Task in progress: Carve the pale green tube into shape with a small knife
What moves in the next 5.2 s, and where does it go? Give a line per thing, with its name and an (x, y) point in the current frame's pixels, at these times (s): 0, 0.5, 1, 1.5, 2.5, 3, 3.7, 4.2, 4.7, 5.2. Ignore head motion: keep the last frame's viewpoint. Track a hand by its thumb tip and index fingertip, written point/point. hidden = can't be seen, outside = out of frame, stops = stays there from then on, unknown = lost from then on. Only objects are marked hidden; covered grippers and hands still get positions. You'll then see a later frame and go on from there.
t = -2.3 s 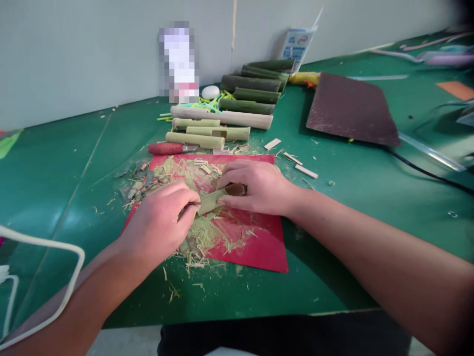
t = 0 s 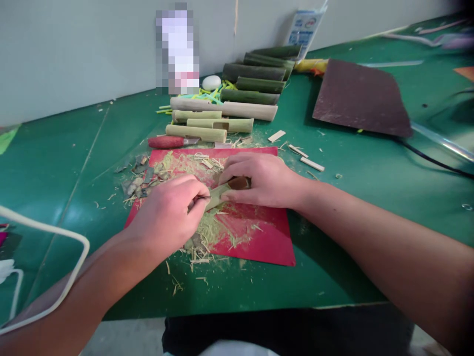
small dark piece of sandpaper: (200, 199) (192, 205) (211, 201) (196, 193) (196, 197) (196, 197) (206, 192) (196, 200) (196, 197) (207, 193)
left hand: (200, 201)/(203, 207) (198, 201)/(202, 206) (212, 201)/(215, 206) (201, 196)/(204, 191) (200, 201)/(197, 198) (199, 200)/(201, 196) (206, 195)/(210, 195) (202, 198)/(204, 202) (202, 195)/(207, 199) (208, 193)/(213, 197)

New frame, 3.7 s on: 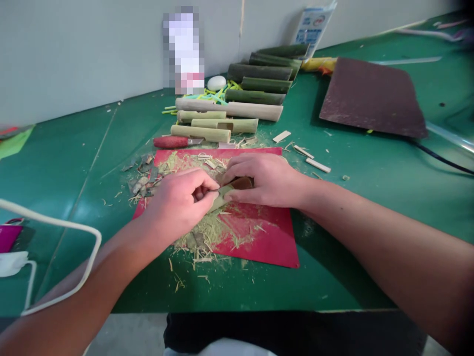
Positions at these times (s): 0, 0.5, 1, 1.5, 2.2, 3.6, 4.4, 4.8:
pale green bamboo tube: (231, 188) (231, 192) (230, 191) (230, 190) (233, 188) (239, 183) (236, 186) (236, 178)
small dark piece of sandpaper: (210, 192) (200, 199) (200, 197) (211, 192) (216, 184) (227, 187) (212, 188) (195, 168)
left hand: (210, 194)/(213, 194) (205, 198)/(208, 202) (205, 194)/(210, 198) (212, 193)/(216, 197) (219, 188)/(222, 188) (225, 191)/(230, 195) (217, 191)/(221, 189) (200, 171)/(204, 169)
right hand: (227, 195)/(221, 187) (227, 197)/(222, 189) (227, 197)/(222, 189) (231, 196)/(223, 189) (238, 197)/(213, 161) (239, 196)/(212, 156) (244, 193)/(228, 177) (238, 184)/(246, 182)

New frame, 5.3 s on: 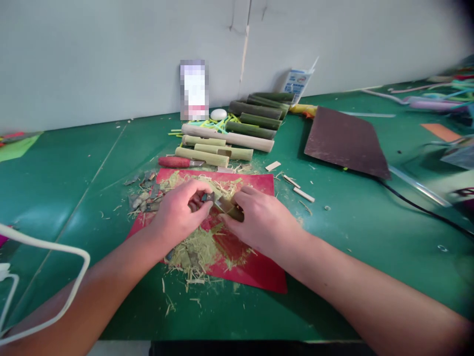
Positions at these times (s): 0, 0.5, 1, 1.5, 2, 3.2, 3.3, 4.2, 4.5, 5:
small dark piece of sandpaper: (207, 198) (201, 197) (200, 195) (200, 200) (197, 194) (202, 205) (194, 192) (203, 207) stops
left hand: (209, 203)/(212, 194) (205, 201)/(208, 193) (209, 196)/(211, 199) (213, 200)/(213, 204) stops

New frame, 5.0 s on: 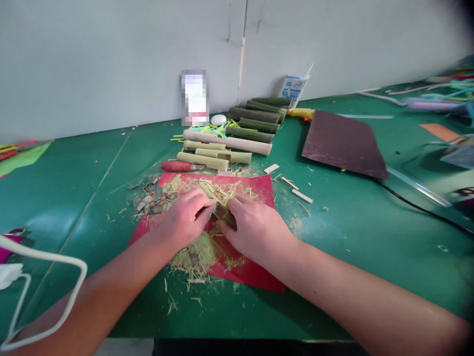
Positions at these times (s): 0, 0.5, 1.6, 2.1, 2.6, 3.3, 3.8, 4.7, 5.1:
small dark piece of sandpaper: (204, 209) (203, 208) (199, 201) (197, 201) (202, 206) (205, 208) (202, 207) (198, 195) (197, 196)

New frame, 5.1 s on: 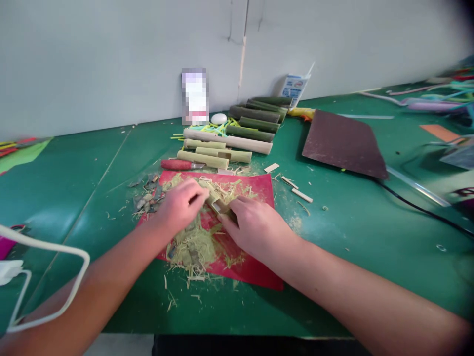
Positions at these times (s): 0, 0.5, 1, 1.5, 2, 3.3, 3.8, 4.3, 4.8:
small dark piece of sandpaper: (197, 196) (190, 185) (192, 187) (193, 188) (196, 190) (194, 188) (195, 190) (193, 185) (202, 201)
left hand: (208, 195)/(206, 200) (204, 190)/(202, 197) (199, 187)/(203, 185) (200, 185)/(204, 181) (207, 191)/(210, 191) (206, 191)/(208, 193) (203, 186)/(206, 187) (207, 190)/(208, 192) (209, 196)/(214, 194)
right hand: (225, 212)/(231, 219) (224, 213)/(232, 218) (220, 224)/(237, 220) (227, 213)/(238, 217) (225, 216)/(237, 218) (225, 216)/(236, 218) (223, 218)/(235, 216) (228, 217)/(238, 221) (228, 214)/(232, 213)

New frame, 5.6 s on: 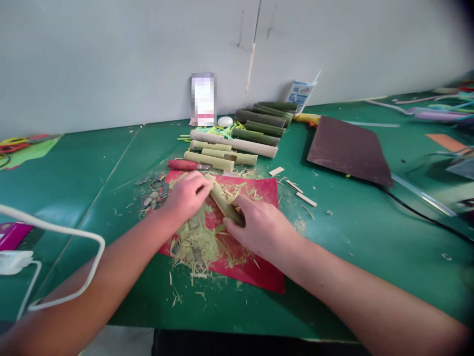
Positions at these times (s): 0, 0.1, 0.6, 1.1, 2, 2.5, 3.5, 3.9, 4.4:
small dark piece of sandpaper: (202, 188) (201, 190) (202, 176) (198, 179) (227, 201) (225, 201) (224, 200) (196, 181) (198, 185)
left hand: (215, 192)/(214, 196) (213, 191)/(212, 194) (204, 180)/(206, 183) (201, 180)/(201, 187) (224, 204)/(223, 208) (221, 204)/(221, 202) (224, 208)/(224, 198) (199, 184)/(198, 180) (199, 186)/(203, 184)
right hand: (230, 220)/(237, 218) (231, 220)/(238, 218) (231, 218)/(239, 218) (231, 220)/(239, 219) (234, 207)/(229, 200) (231, 204)/(231, 208) (228, 202)/(225, 215) (230, 210)/(232, 207) (229, 218)/(241, 217)

